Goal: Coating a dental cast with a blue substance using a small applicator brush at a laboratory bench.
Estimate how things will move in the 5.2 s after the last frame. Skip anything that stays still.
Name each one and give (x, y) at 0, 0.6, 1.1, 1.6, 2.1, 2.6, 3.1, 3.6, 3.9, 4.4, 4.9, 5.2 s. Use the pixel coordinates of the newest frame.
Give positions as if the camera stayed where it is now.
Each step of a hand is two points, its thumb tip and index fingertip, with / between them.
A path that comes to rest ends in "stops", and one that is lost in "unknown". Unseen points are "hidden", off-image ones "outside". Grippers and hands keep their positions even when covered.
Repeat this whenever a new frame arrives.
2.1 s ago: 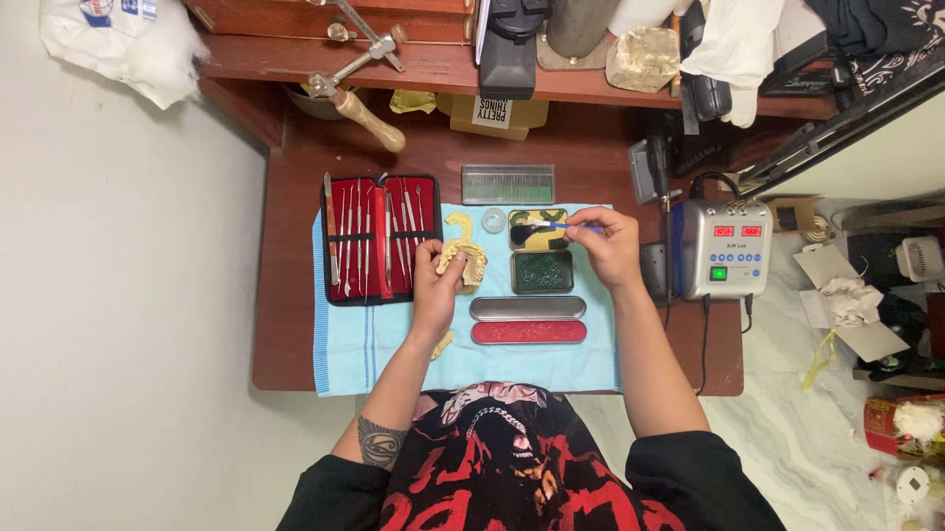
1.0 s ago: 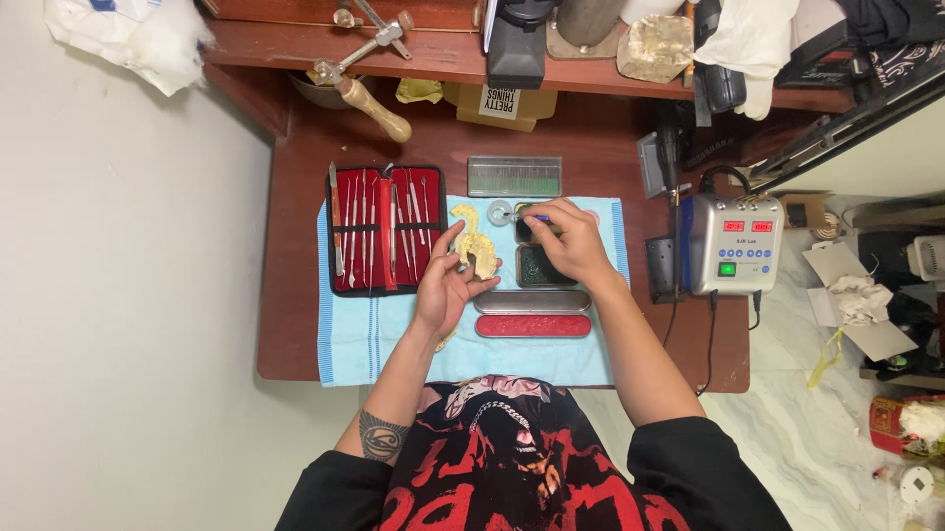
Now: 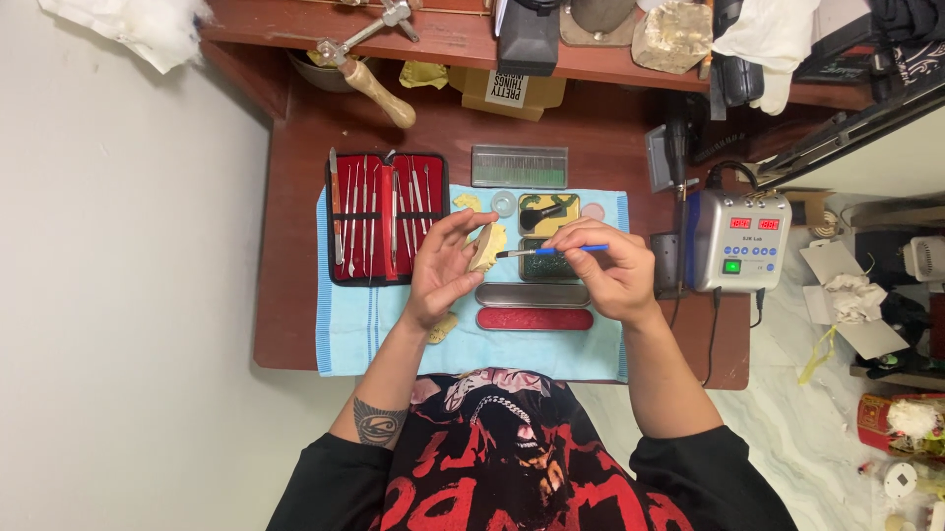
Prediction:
left hand: (484, 277)/(472, 210) (487, 281)/(467, 210) (489, 284)/(467, 212) (486, 291)/(470, 215) (484, 290)/(468, 213) (487, 289)/(466, 213) (479, 280)/(470, 224) (463, 256)/(483, 230) stops
right hand: (566, 249)/(559, 250) (571, 249)/(566, 250) (568, 255)/(561, 255) (569, 255)/(565, 258) (568, 257)/(561, 259) (560, 270)/(556, 273) (570, 275)/(562, 273) (560, 254)/(551, 252) (551, 252)/(547, 252) stops

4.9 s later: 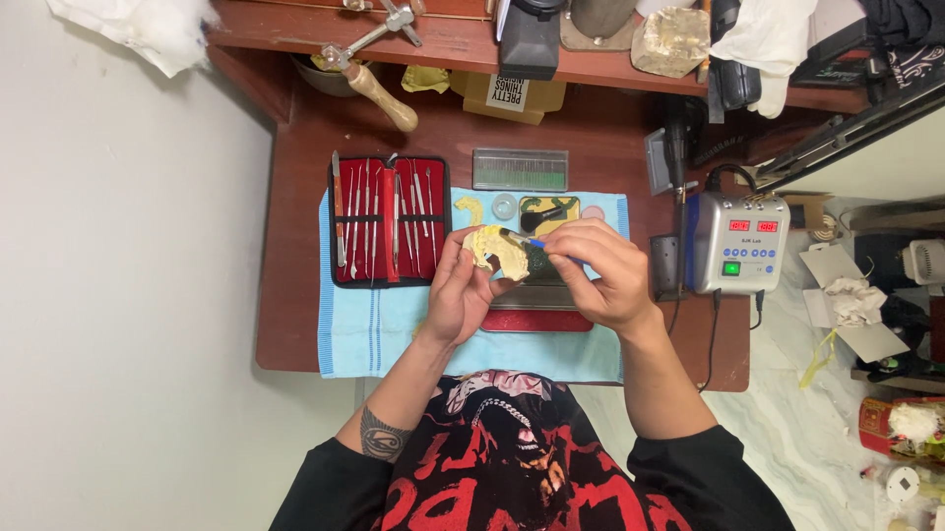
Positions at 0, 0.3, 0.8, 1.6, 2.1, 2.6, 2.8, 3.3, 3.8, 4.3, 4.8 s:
yellow dental cast: (496, 252) (497, 252) (496, 251) (493, 251) (495, 253) (493, 253) (491, 250) (454, 237) (451, 238) (466, 242) (479, 248)
blue-handled applicator brush: (542, 245) (541, 246) (548, 245) (559, 241) (563, 237) (558, 241) (555, 240) (537, 211) (543, 207) (552, 209) (568, 209)
left hand: (465, 253)/(480, 230) (467, 252)/(482, 229) (468, 251)/(482, 227) (467, 250)/(484, 224) (466, 251)/(485, 223) (464, 249)/(485, 221) (462, 248)/(484, 222) (426, 244)/(438, 214) (445, 256)/(436, 220) (481, 269)/(453, 220) (495, 271)/(471, 227)
right hand: (552, 250)/(546, 253) (550, 252)/(542, 252) (556, 251)/(550, 253) (563, 245)/(557, 247) (566, 231)/(568, 235) (559, 238)/(561, 243) (556, 235)/(559, 241) (535, 210)/(530, 209) (540, 203)/(536, 203) (548, 206)/(545, 206) (579, 201)/(572, 203)

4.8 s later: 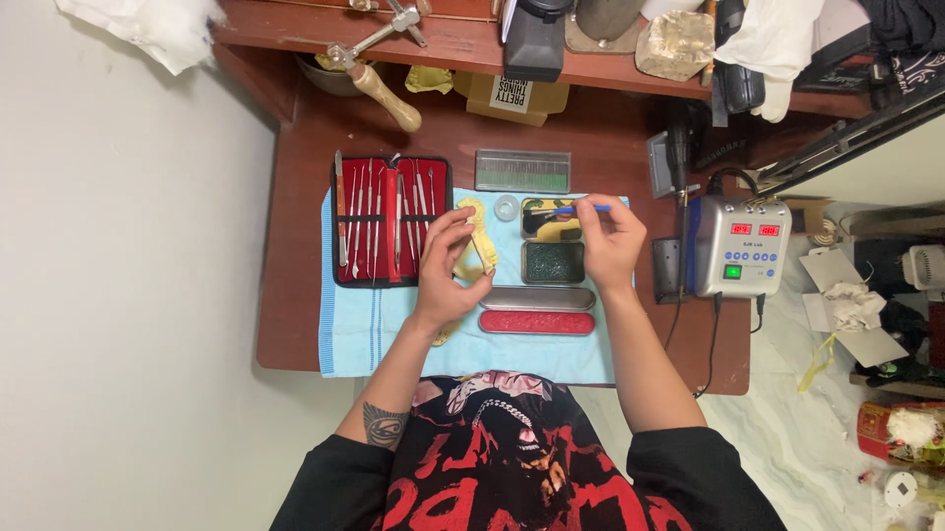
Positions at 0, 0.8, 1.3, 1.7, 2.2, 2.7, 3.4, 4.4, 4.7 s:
blue-handled applicator brush: (570, 209) (549, 244) (552, 244) (549, 244) (553, 241) (551, 244) stops
left hand: (497, 270)/(473, 226) (493, 266)/(485, 230) (492, 267)/(484, 230) (494, 268)/(490, 233) (492, 268)/(492, 237) (489, 266)/(496, 239) (502, 274)/(487, 231) stops
right hand: (581, 201)/(574, 203) (554, 236)/(556, 243) (558, 233)/(557, 242) (555, 234)/(557, 243) (559, 233)/(561, 241) (557, 237)/(558, 246) (557, 242)/(559, 251) stops

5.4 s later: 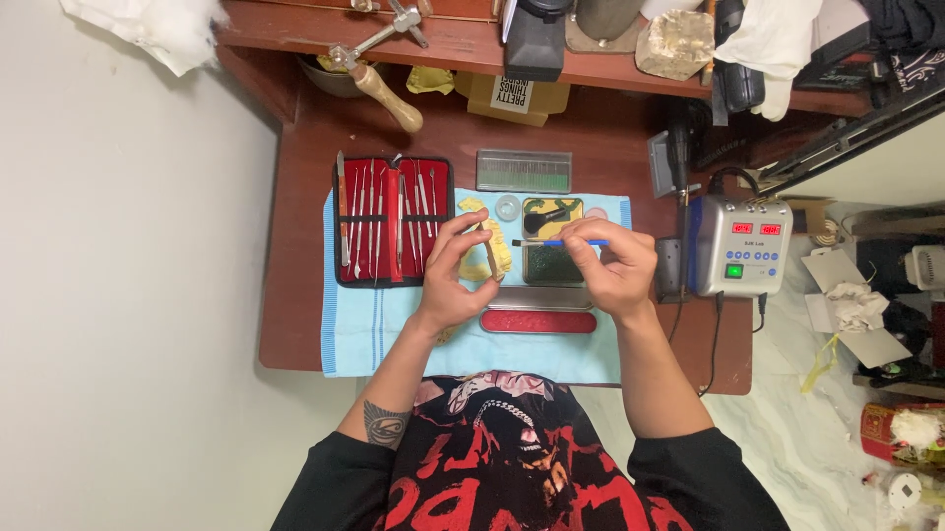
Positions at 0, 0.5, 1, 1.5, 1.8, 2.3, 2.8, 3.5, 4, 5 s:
blue-handled applicator brush: (561, 243) (539, 243) (544, 233) (548, 229) (557, 228) (559, 229) (562, 231) (557, 233) (567, 232) (545, 242)
left hand: (499, 274)/(492, 235) (467, 245)/(500, 222) (470, 250)/(495, 226) (468, 250)/(493, 226) (461, 245)/(494, 235) (457, 239)/(491, 241) (453, 234)/(479, 264) (453, 231)/(478, 263) (451, 231)/(477, 267) (476, 246)/(505, 256)
right hand: (565, 236)/(568, 245) (545, 248)/(545, 247) (547, 233)/(549, 240) (552, 220)/(554, 231) (564, 216)/(563, 228) (564, 220)/(565, 229) (568, 223)/(568, 233) (561, 228)/(562, 238) (577, 225)/(574, 233) (554, 246)/(555, 249)

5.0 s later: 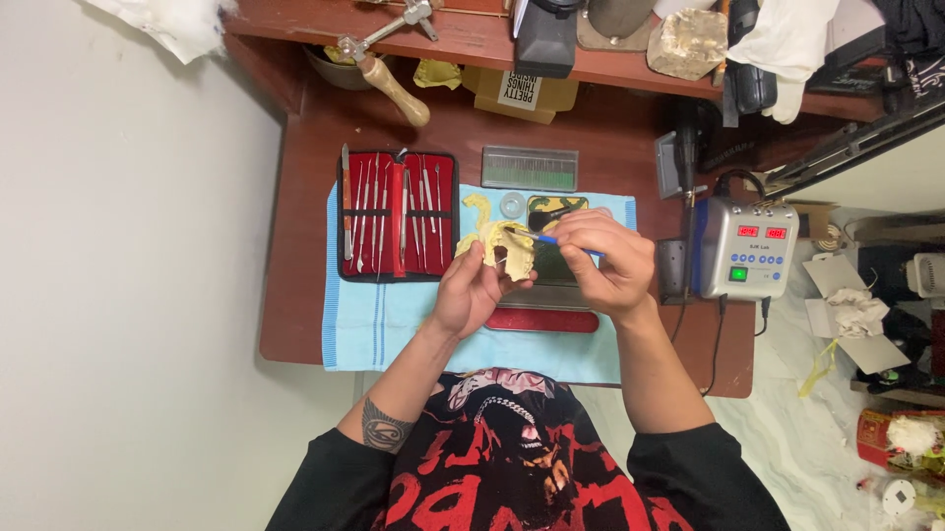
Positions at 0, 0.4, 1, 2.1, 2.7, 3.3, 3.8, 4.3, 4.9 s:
yellow dental cast: (506, 248) (503, 244) (460, 225) (473, 225) (484, 234) (492, 233) (494, 233) (496, 243) (505, 252)
blue-handled applicator brush: (551, 240) (586, 224) (545, 207) (562, 202) (567, 231) (548, 249) (544, 251) (565, 244) (556, 242)
left hand: (480, 243)/(509, 253) (490, 260)/(499, 223) (462, 252)/(442, 207) (479, 255)/(462, 208) (498, 262)/(472, 211) (505, 263)/(476, 209) (506, 263)/(477, 209) (467, 245)/(494, 231) (472, 235)/(503, 255)
right hand: (560, 245)/(560, 247) (603, 223)/(593, 225) (550, 204)/(544, 206) (557, 198)/(552, 198) (576, 225)/(572, 228) (556, 248)/(555, 254) (548, 251)/(549, 256) (577, 246)/(571, 245) (568, 244)/(564, 246)

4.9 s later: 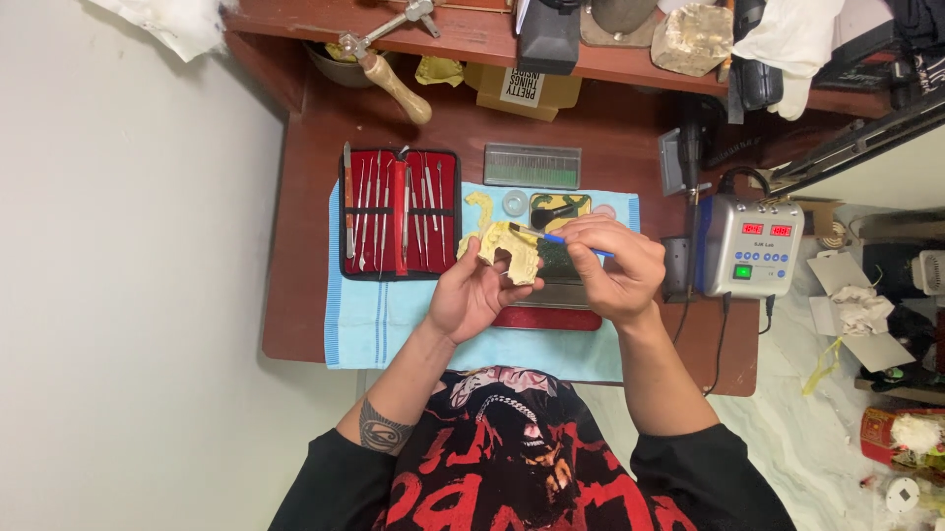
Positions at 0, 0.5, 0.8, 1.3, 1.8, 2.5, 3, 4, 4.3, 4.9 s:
left hand: (474, 234)/(506, 254) (472, 232)/(499, 261) (470, 230)/(501, 263) (471, 233)/(502, 262) (473, 231)/(503, 253) (487, 251)/(515, 243) (496, 262)/(511, 228) (511, 283)/(513, 224) stops

